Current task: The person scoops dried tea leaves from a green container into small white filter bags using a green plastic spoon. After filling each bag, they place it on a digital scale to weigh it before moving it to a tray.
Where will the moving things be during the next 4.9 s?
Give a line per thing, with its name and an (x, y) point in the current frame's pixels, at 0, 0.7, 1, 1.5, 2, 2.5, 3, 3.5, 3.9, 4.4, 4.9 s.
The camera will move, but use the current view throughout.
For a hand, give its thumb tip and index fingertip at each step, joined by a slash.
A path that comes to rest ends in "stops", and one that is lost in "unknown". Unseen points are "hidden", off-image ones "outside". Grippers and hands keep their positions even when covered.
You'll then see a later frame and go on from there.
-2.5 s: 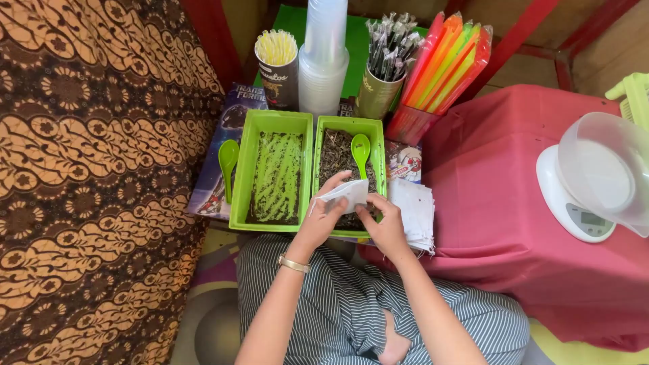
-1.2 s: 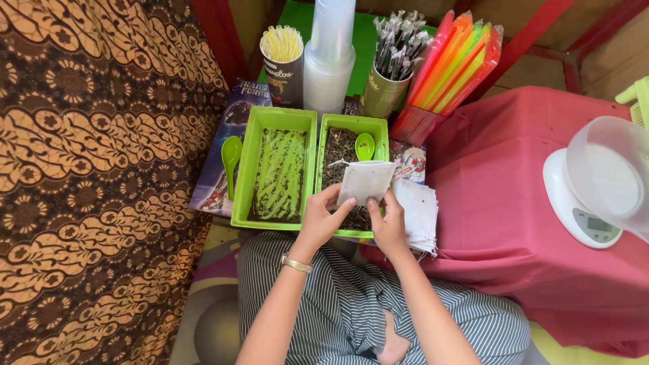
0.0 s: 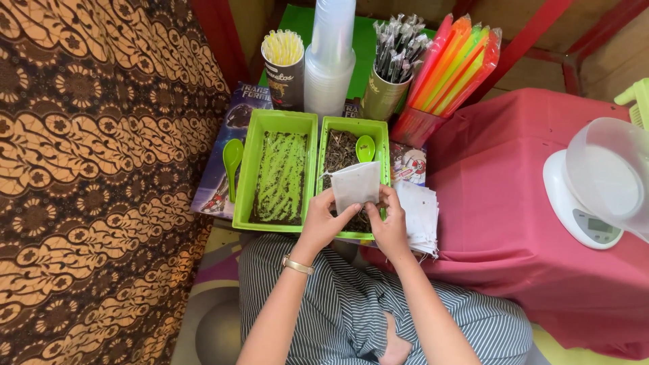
white tea filter bag: (356, 187) (350, 188) (355, 194) (353, 203) (356, 205) (358, 213) (354, 210) (347, 202) (344, 202) (337, 198) (336, 195)
green plastic spoon: (366, 153) (366, 153) (366, 153) (366, 153) (366, 153) (366, 153) (366, 153) (366, 153) (364, 159) (373, 176) (373, 189)
left hand: (356, 207)/(354, 193) (356, 210)/(355, 194) (354, 208)/(353, 193) (362, 209)/(363, 192) (364, 214)/(362, 209) (343, 219)/(363, 196) (348, 215)/(361, 196) (344, 206)/(344, 192) (346, 204)/(342, 197) (347, 204)/(338, 183) (344, 194)/(335, 191)
right hand: (368, 202)/(371, 188) (368, 204)/(367, 198) (375, 196)/(378, 185) (365, 199)/(360, 195) (371, 206)/(368, 204) (380, 217)/(371, 221) (367, 222)/(367, 217) (376, 184)/(374, 177) (373, 184)/(371, 178) (397, 196)/(389, 187) (390, 203)/(386, 197)

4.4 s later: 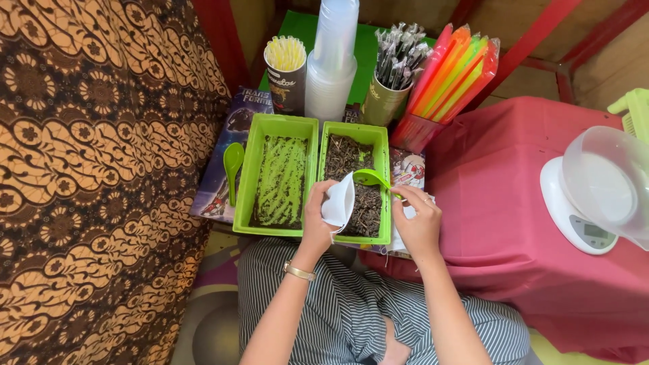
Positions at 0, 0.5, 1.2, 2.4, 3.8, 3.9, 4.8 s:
white tea filter bag: (339, 202) (337, 199) (345, 195) (348, 195) (338, 191) (347, 198) (363, 185)
green plastic spoon: (376, 180) (376, 193) (386, 193) (385, 192) (371, 184) (362, 169) (367, 162)
left hand: (349, 208)/(340, 187) (345, 198)/(337, 195) (347, 204)/(340, 183) (348, 204)/(343, 181) (331, 199)/(347, 207) (341, 201)/(344, 215) (350, 207)/(350, 198)
right hand: (398, 200)/(391, 191) (391, 207)/(388, 201) (420, 196)/(411, 190) (408, 201)/(401, 195) (393, 198)/(398, 182) (381, 199)/(377, 188) (362, 211)/(361, 204)

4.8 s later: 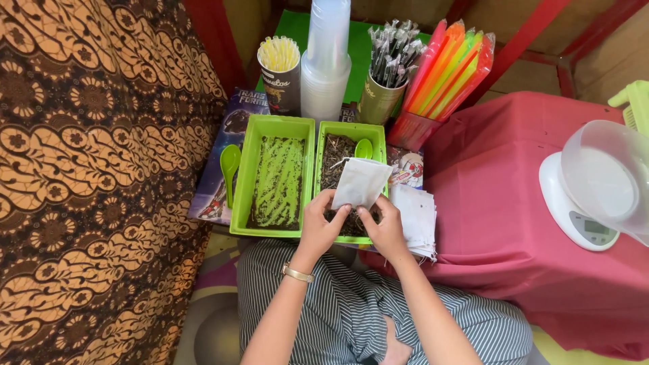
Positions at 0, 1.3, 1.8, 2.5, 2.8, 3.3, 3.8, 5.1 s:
white tea filter bag: (361, 184) (356, 198) (356, 196) (353, 195) (353, 197) (356, 199) (363, 199) (361, 208)
left hand: (347, 206)/(347, 196) (350, 203)/(354, 197) (344, 199)/(352, 197) (346, 200)/(349, 203) (354, 206)/(345, 209) (350, 202)/(347, 208) (357, 212)/(353, 193) (361, 220)/(361, 202)
right hand: (360, 209)/(359, 203) (356, 214)/(356, 204) (357, 210)/(356, 202) (366, 205)/(362, 206) (363, 205)/(359, 207) (367, 201)/(363, 201) (368, 203)/(366, 193) (367, 205)/(389, 190)

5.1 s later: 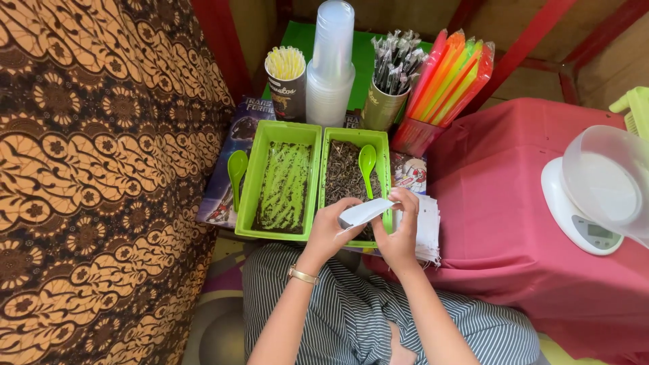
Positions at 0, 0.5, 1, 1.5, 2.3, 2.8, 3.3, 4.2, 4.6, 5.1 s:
white tea filter bag: (364, 212) (361, 213) (360, 214) (359, 214) (359, 215) (357, 219) (349, 200) stops
green plastic spoon: (367, 168) (367, 168) (367, 168) (367, 168) (367, 168) (367, 168) (367, 168) (373, 180) (380, 186) (374, 189)
left hand: (365, 223)/(364, 206) (365, 226)/(364, 208) (363, 226)/(362, 206) (362, 226)/(363, 210) (344, 220)/(367, 202) (348, 226)/(363, 202) (344, 207)/(341, 186) stops
right hand: (370, 209)/(391, 193) (370, 211)/(371, 210) (372, 216)/(367, 216) (379, 207)/(378, 207) (377, 226)/(369, 223) (380, 227)/(373, 222) (373, 195)/(370, 187) (399, 187)/(392, 178) (396, 193)/(402, 180) (384, 194)/(378, 185)

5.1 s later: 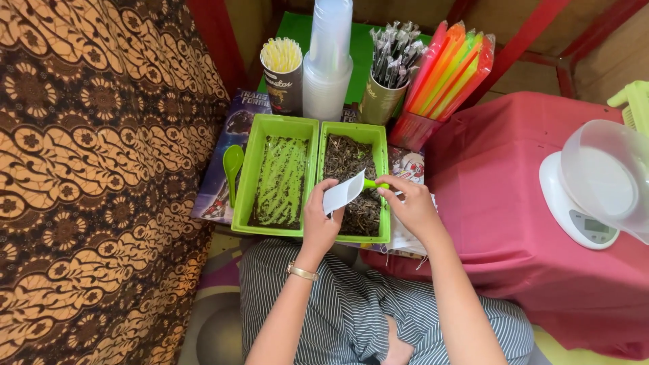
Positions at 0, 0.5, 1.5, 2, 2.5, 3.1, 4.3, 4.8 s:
green plastic spoon: (373, 185) (373, 179) (378, 189) (374, 192) (401, 183) (390, 195) (394, 176) (379, 190)
left hand: (342, 199)/(337, 182) (342, 198)/(337, 182) (342, 198)/(337, 180) (337, 201)/(328, 172) (338, 207)/(332, 174) (343, 206)/(335, 177) (345, 200)/(347, 195) (343, 207)/(347, 204)
right hand: (382, 189)/(376, 181) (387, 188)/(380, 178) (400, 192)/(398, 192) (395, 197)/(393, 193) (448, 189)/(443, 189) (413, 199)/(416, 198) (434, 192)/(431, 188) (389, 201)/(395, 184)

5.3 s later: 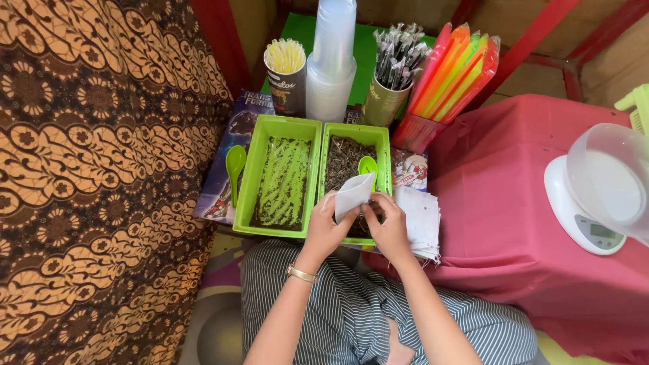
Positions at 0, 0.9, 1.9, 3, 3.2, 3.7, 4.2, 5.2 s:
white tea filter bag: (353, 196) (363, 193) (363, 195) (357, 198) (354, 197) (358, 197) (357, 204) (368, 198)
right hand: (364, 205)/(366, 198) (377, 201)/(371, 205) (370, 200)/(369, 209) (372, 201)/(368, 207) (379, 199)/(369, 206) (370, 203)/(365, 207) (362, 208)/(362, 211) (369, 210)/(370, 202)

